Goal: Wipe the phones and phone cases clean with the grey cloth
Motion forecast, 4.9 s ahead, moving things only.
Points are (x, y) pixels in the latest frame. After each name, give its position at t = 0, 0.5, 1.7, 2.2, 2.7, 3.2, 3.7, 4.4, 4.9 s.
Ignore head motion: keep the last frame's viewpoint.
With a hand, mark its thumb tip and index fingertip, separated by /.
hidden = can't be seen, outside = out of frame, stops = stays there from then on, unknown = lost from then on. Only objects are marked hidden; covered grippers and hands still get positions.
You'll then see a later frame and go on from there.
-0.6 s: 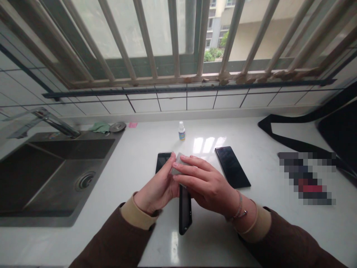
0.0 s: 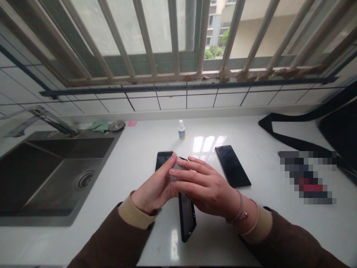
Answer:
translucent black-rimmed phone case: (187, 208) (185, 208) (160, 173) (155, 175) (169, 177) (175, 195) (171, 174) (177, 179) (193, 170)
grey cloth: (177, 168) (176, 168) (164, 194) (194, 168) (195, 165) (190, 157) (193, 158) (190, 178) (195, 167)
left hand: (177, 156)/(188, 168) (177, 156)/(187, 169) (151, 149)/(170, 150) (148, 149)/(170, 147) (153, 146)/(178, 150) (180, 157)/(196, 179) (154, 147)/(173, 150) (167, 147)/(175, 153) (195, 180)/(192, 163)
right hand: (186, 189)/(172, 187) (185, 189)/(172, 187) (181, 202)/(173, 204) (200, 167)/(191, 168) (198, 153)/(192, 156) (195, 158)/(186, 158) (197, 153)/(190, 155) (190, 167)/(188, 176) (199, 159)/(202, 169)

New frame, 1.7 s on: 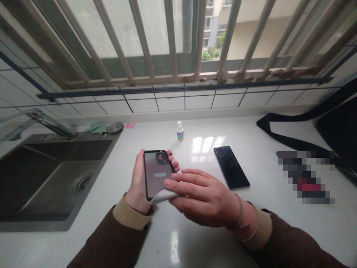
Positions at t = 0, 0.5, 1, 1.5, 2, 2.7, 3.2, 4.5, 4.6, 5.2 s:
translucent black-rimmed phone case: (160, 175) (154, 177) (168, 179) (174, 197) (170, 176) (176, 181) (192, 172) (193, 167) stops
grey cloth: (163, 197) (193, 170) (195, 166) (190, 159) (192, 160) (190, 180) (195, 168) (222, 151) (222, 151) (205, 154)
black phone with barcode sticker on grey back: (231, 167) (231, 167) (231, 167) (231, 167) (231, 167) (231, 167) (231, 167) (237, 170) (237, 170) (215, 183)
left hand: (150, 151)/(169, 151) (147, 151)/(170, 149) (152, 148)/(177, 152) (179, 158)/(196, 181) (153, 148)/(172, 152) (166, 149)/(174, 154) (194, 182)/(191, 164) (238, 189)/(232, 174) (237, 188)/(232, 173) (212, 163)/(228, 174)
right hand: (180, 205)/(172, 206) (200, 169)/(190, 170) (197, 155)/(191, 157) (194, 159)/(185, 159) (196, 155)/(190, 156) (189, 169)/(187, 178) (198, 161)/(201, 170) (227, 144)/(224, 149) (227, 143)/(224, 149) (208, 144)/(204, 151)

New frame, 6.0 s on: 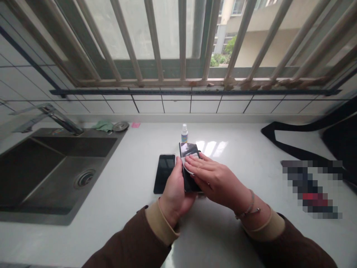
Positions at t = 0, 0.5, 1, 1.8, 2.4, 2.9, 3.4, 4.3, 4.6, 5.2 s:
grey cloth: (189, 163) (202, 169) (188, 165) (190, 160) (207, 148) (207, 150) (195, 162) (188, 183) (205, 154) (189, 161)
black phone with barcode sticker on grey back: (191, 173) (183, 161) (186, 167) (196, 169) (203, 180) (198, 167) (183, 167) (168, 164) (175, 165) (194, 184)
left hand: (182, 156)/(199, 152) (175, 152)/(192, 149) (182, 154)/(197, 151) (182, 154)/(202, 150) (198, 159)/(211, 161) (189, 156)/(203, 158) (168, 149)/(185, 148) (162, 161)/(155, 142) (152, 149)/(172, 147) (182, 154)/(196, 153)
right hand: (196, 174)/(183, 166) (209, 157)/(196, 158) (192, 177)/(179, 169) (195, 174)/(182, 164) (211, 154)/(202, 145) (210, 151)/(202, 144) (197, 162)/(187, 159) (186, 171)/(184, 181) (206, 157)/(198, 153) (193, 174)/(180, 163)

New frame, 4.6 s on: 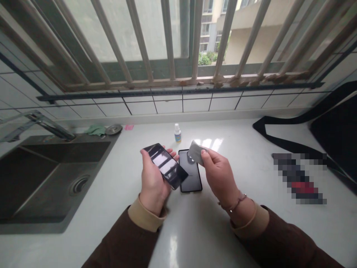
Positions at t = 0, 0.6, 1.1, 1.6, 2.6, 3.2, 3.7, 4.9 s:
grey cloth: (196, 153) (182, 160) (181, 159) (175, 171) (188, 155) (190, 158) (181, 186) (181, 156)
black phone with barcode sticker on grey back: (166, 165) (185, 182) (184, 182) (167, 165) (187, 192) (182, 171) (165, 163) (180, 186)
left hand: (144, 151)/(165, 147) (175, 154)/(189, 152) (174, 153)/(188, 151) (151, 152)/(170, 147) (182, 158)/(207, 187) (172, 152)/(185, 154) (151, 147)/(165, 148) (179, 152)/(192, 147)
right hand: (197, 155)/(190, 152) (186, 172)/(173, 162) (186, 173)/(174, 162) (182, 185)/(169, 177) (195, 154)/(191, 163) (192, 153)/(190, 160) (182, 168)/(177, 177) (187, 173)/(175, 156)

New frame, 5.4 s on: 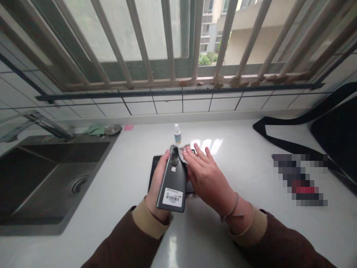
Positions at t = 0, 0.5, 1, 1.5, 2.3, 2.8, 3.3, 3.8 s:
translucent black-rimmed phone case: (190, 186) (190, 186) (190, 186) (190, 186) (190, 186) (184, 174) (191, 174) (189, 171)
grey cloth: (184, 154) (162, 189) (205, 151) (213, 151) stops
black phone with barcode sticker on grey back: (173, 179) (161, 169) (162, 169) (174, 169) (199, 163) (193, 169) (192, 168) (189, 167)
left hand: (173, 152)/(184, 147) (154, 152)/(167, 147) (152, 151)/(161, 151) (171, 148)/(167, 146) (182, 161)/(181, 154) (180, 169)/(183, 167) (187, 168)/(188, 163) (185, 157)/(191, 159)
right hand: (189, 169)/(178, 155) (180, 200)/(161, 190) (211, 144)/(204, 149) (211, 142)/(214, 135) (198, 154)/(196, 154) (195, 160)/(197, 150) (193, 161)/(198, 158) (192, 156)/(191, 153)

